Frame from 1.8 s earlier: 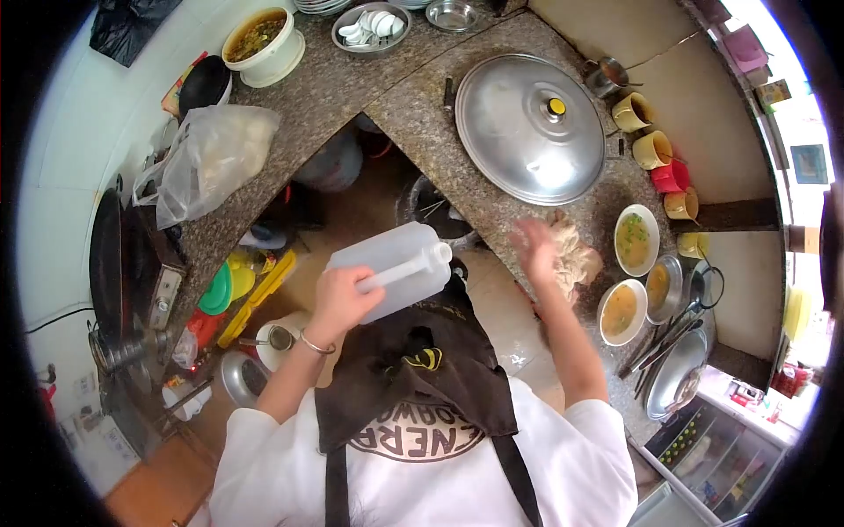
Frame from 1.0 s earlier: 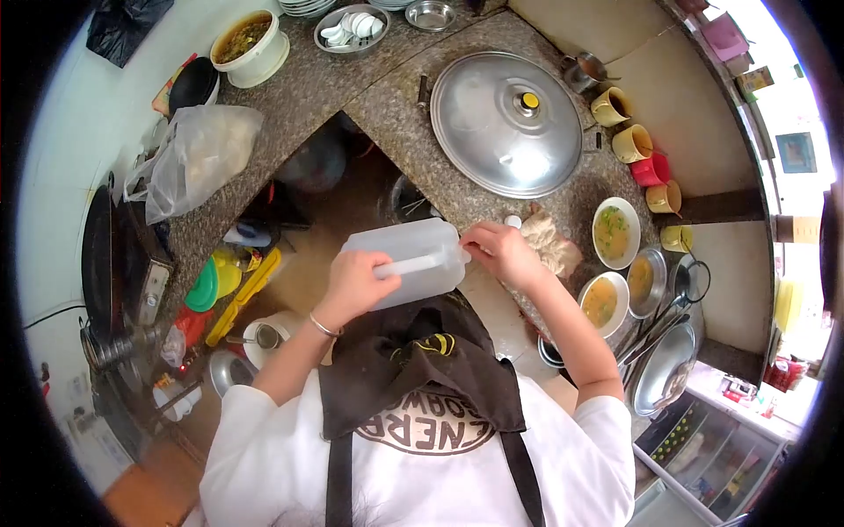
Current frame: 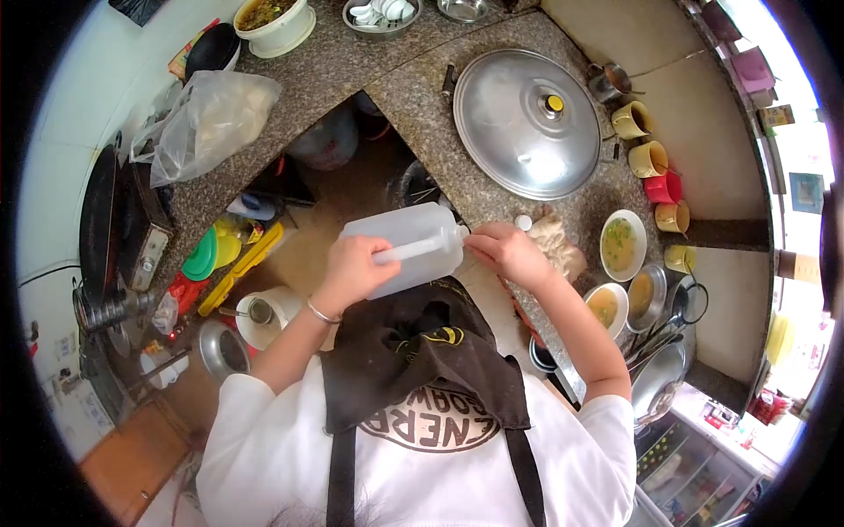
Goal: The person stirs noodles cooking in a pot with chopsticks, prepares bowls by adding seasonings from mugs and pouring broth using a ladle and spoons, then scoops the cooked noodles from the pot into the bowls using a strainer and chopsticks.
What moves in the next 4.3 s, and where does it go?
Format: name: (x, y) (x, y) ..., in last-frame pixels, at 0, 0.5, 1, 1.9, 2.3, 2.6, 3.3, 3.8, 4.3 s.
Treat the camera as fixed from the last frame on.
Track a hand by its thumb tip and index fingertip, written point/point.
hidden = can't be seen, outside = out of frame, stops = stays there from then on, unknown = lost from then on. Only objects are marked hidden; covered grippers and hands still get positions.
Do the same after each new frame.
translucent plastic jug: (402, 249) (404, 250) (416, 248) (441, 235) (476, 233) (542, 241) (615, 276) (613, 332) (636, 332)
small clear jug stopper: (464, 235) (467, 230) (474, 230) (533, 207) (533, 207) (533, 207) (533, 207) hidden hidden
long metal spoon: (681, 228) (681, 228) (681, 228) (681, 228) (683, 217) (675, 175) (707, 224) (638, 344) (647, 339)
left hand: (394, 265)/(391, 258) (399, 267)/(394, 260) (409, 264)/(403, 253) (424, 249)/(414, 240) (452, 245)/(441, 235) (523, 255)/(514, 245) (608, 282)/(600, 276) (620, 328)/(614, 312) (651, 323)/(643, 307)
right hand: (477, 252)/(471, 242) (472, 245)/(476, 238) (485, 246)/(484, 234) (605, 259)/(608, 252) (679, 203)/(683, 208) (679, 189)/(679, 190) (706, 243)/(708, 238) (643, 377)/(642, 367) (650, 367)/(650, 357)

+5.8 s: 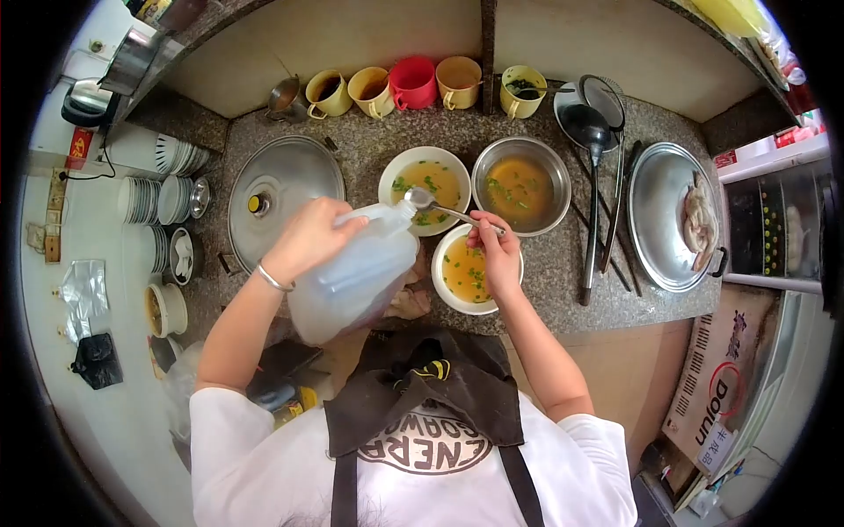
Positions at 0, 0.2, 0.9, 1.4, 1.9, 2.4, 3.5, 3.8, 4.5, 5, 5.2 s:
translucent plastic jug: (352, 273) (354, 270) (355, 266) (353, 266) (344, 273) (341, 278) (351, 272) (352, 271) (347, 274) (324, 294) (311, 318)
long metal spoon: (448, 211) (450, 208) (452, 206) (453, 205) (509, 195) (541, 205) (449, 215) (450, 213) (450, 211) (478, 232) (504, 271)
left hand: (364, 223)/(349, 225) (366, 220)/(352, 221) (372, 214)/(355, 216) (367, 215)/(352, 217) (346, 227)/(334, 229) (339, 234)/(329, 233) (365, 219)/(349, 219) (368, 217)/(353, 217) (353, 225)/(340, 226) (311, 274)/(306, 272) (293, 325)/(289, 321)
right hand: (485, 222)/(475, 214) (485, 219)/(475, 212) (488, 217)/(478, 211) (490, 216)/(480, 211) (549, 214)/(539, 206) (571, 223)/(568, 211) (487, 225)/(476, 219) (487, 223)/(475, 217) (490, 222)/(479, 217) (525, 250)/(514, 241) (539, 289)/(532, 281)

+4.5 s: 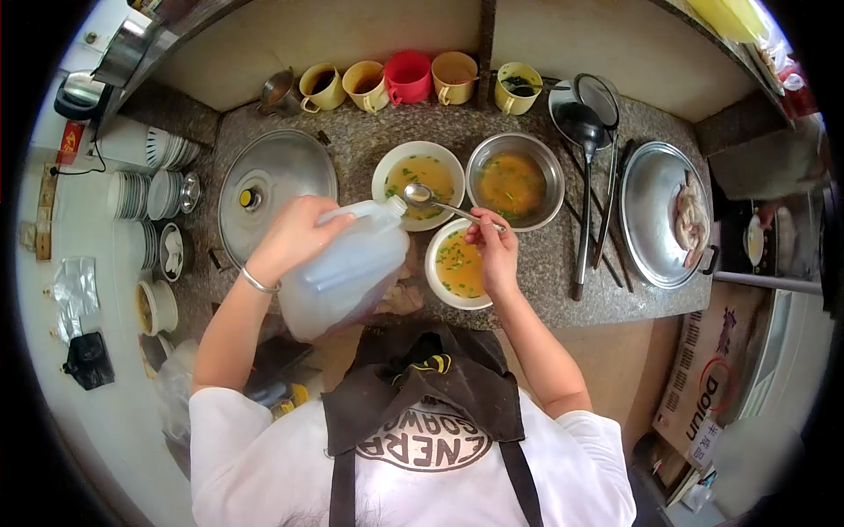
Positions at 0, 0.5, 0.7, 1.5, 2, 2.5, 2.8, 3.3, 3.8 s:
translucent plastic jug: (343, 269) (320, 289) (306, 313) (295, 402) (296, 400) (271, 382) (266, 379) stops
small clear jug stopper: hidden hidden hidden (322, 261) (322, 261) (322, 261) (322, 261) (318, 261) (257, 346)
long metal spoon: (446, 206) (475, 225) (501, 264) (496, 289) (511, 265) (424, 88) stops
left hand: (350, 219)/(336, 219) (306, 269)/(301, 266) (288, 321)/(284, 317) (268, 419)/(271, 416) (274, 413)/(278, 410) (264, 395)/(268, 395) (263, 393)/(265, 393) stops
right hand: (486, 217)/(475, 212) (520, 245)/(509, 236) (534, 284)/(527, 276) (523, 313)/(515, 308) (543, 282)/(537, 275) (438, 81)/(434, 83) (385, 113)/(395, 106) (316, 273)/(317, 268) (258, 353)/(255, 348)

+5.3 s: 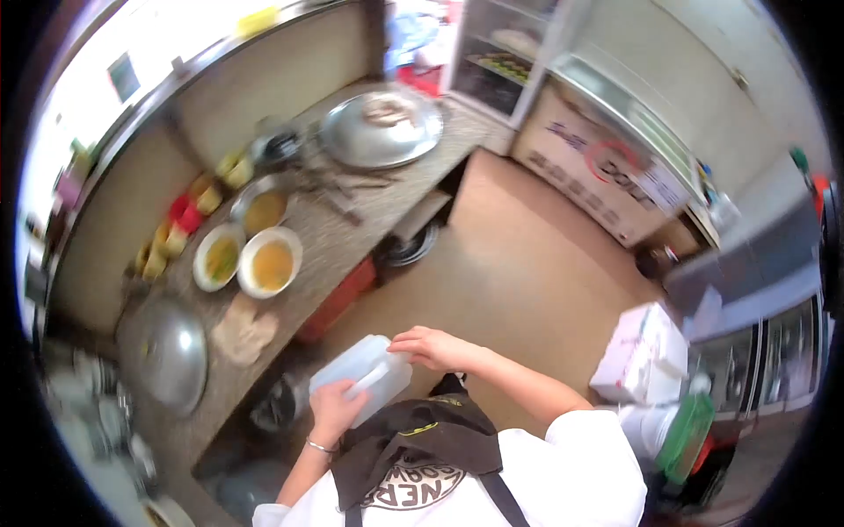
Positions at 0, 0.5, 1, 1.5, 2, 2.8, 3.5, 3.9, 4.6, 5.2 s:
translucent plastic jug: (361, 378) (598, 273) (673, 231) (695, 224) (662, 239) (653, 236) hidden hidden hidden hidden
small white screw cap: hidden hidden (684, 250) (702, 235) (662, 234) hidden hidden hidden hidden hidden
left hand: (366, 394)/(357, 392) (597, 274)/(589, 269) (674, 233)/(671, 231) (696, 226)/(692, 225) (663, 244)/(661, 245) (652, 248)/(648, 245) (643, 278)/(639, 282) (605, 317)/(600, 319) (522, 381)/(517, 382) (381, 108)/(372, 97)
right hand: (407, 364)/(393, 347) (626, 278)/(626, 279) (684, 250)/(684, 251) (705, 233)/(702, 241) (682, 289)/(679, 293) (687, 272)/(684, 273) (656, 229)/(651, 229) (596, 215)/(590, 217) (424, 212)/(424, 208) (425, 221)/(428, 219)

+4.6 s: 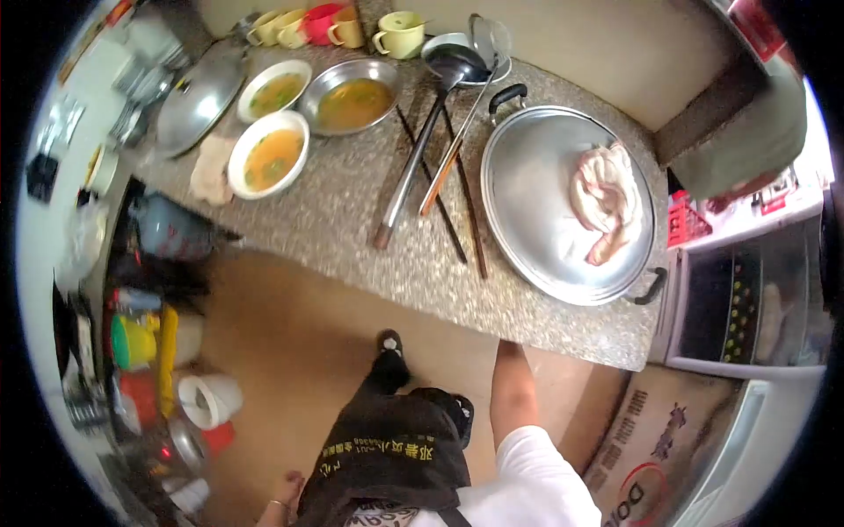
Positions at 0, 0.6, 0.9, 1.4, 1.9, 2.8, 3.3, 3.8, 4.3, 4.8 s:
steel pot lid: (567, 204) (567, 204) (573, 198) (563, 118) (193, 87) (197, 99) stops
white cloth with pink trim: (605, 198) (605, 198) (616, 194) (634, 96) (177, 62) (191, 73) stops
pair of long dark chopsticks: (451, 191) (451, 191) (451, 191) (451, 191) (435, 222) (467, 278) (599, 229) (776, 296) (679, 259) (673, 277)
wire strainer with wooden handle: (481, 76) (481, 76) (481, 76) (481, 76) (481, 76) (481, 76) (483, 78) (480, 68) (560, 226) (548, 210)
bunch of pale noodles: hidden hidden hidden hidden (551, 252) (551, 252) (551, 252) (551, 252) (551, 252) (571, 230)
left hand: (304, 477)/(304, 472) (590, 181)/(604, 151) (614, 197)/(627, 169) (627, 84)/(622, 56) (168, 60)/(172, 43) (183, 74)/(176, 66) (420, 158)/(428, 129) (442, 174)/(436, 151) (518, 264)/(515, 265) (517, 238)/(516, 238)
right hand: (503, 310)/(509, 306) (491, 315)/(498, 316) (435, 346)/(434, 341) (443, 273)/(470, 255) (419, 280)/(431, 280) (480, 407)/(478, 411) (638, 205)/(618, 216) (791, 287)/(780, 285) (706, 243)/(694, 264) (692, 271)/(681, 271)

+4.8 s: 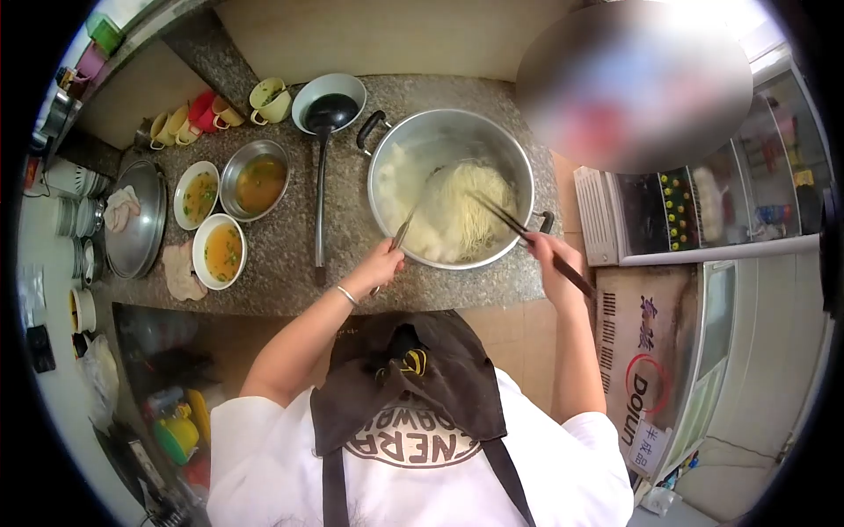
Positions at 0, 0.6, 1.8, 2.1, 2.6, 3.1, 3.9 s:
pair of long dark chopsticks: (530, 241) (520, 218) (528, 213) (539, 238) (497, 226) (535, 272) (504, 208)
wire strainer with wooden handle: (433, 204) (432, 194) (416, 193) (388, 185) (396, 202) (419, 203) (413, 198)
bunch of pale noodles: (464, 204) (459, 205) (454, 200) (434, 195) (430, 201) (444, 206) (444, 169)
left hand: (401, 254)/(404, 249) (396, 258)/(398, 256) (378, 266)/(382, 267) (347, 265)/(347, 265) (347, 264)/(348, 263) (365, 261)/(365, 268) (372, 297)/(371, 297)
right hand: (538, 238)/(532, 237) (525, 215)/(519, 215) (534, 227)/(524, 227) (531, 247)/(526, 248) (481, 230)/(475, 230) (540, 294)/(527, 290) (531, 263)/(520, 251)

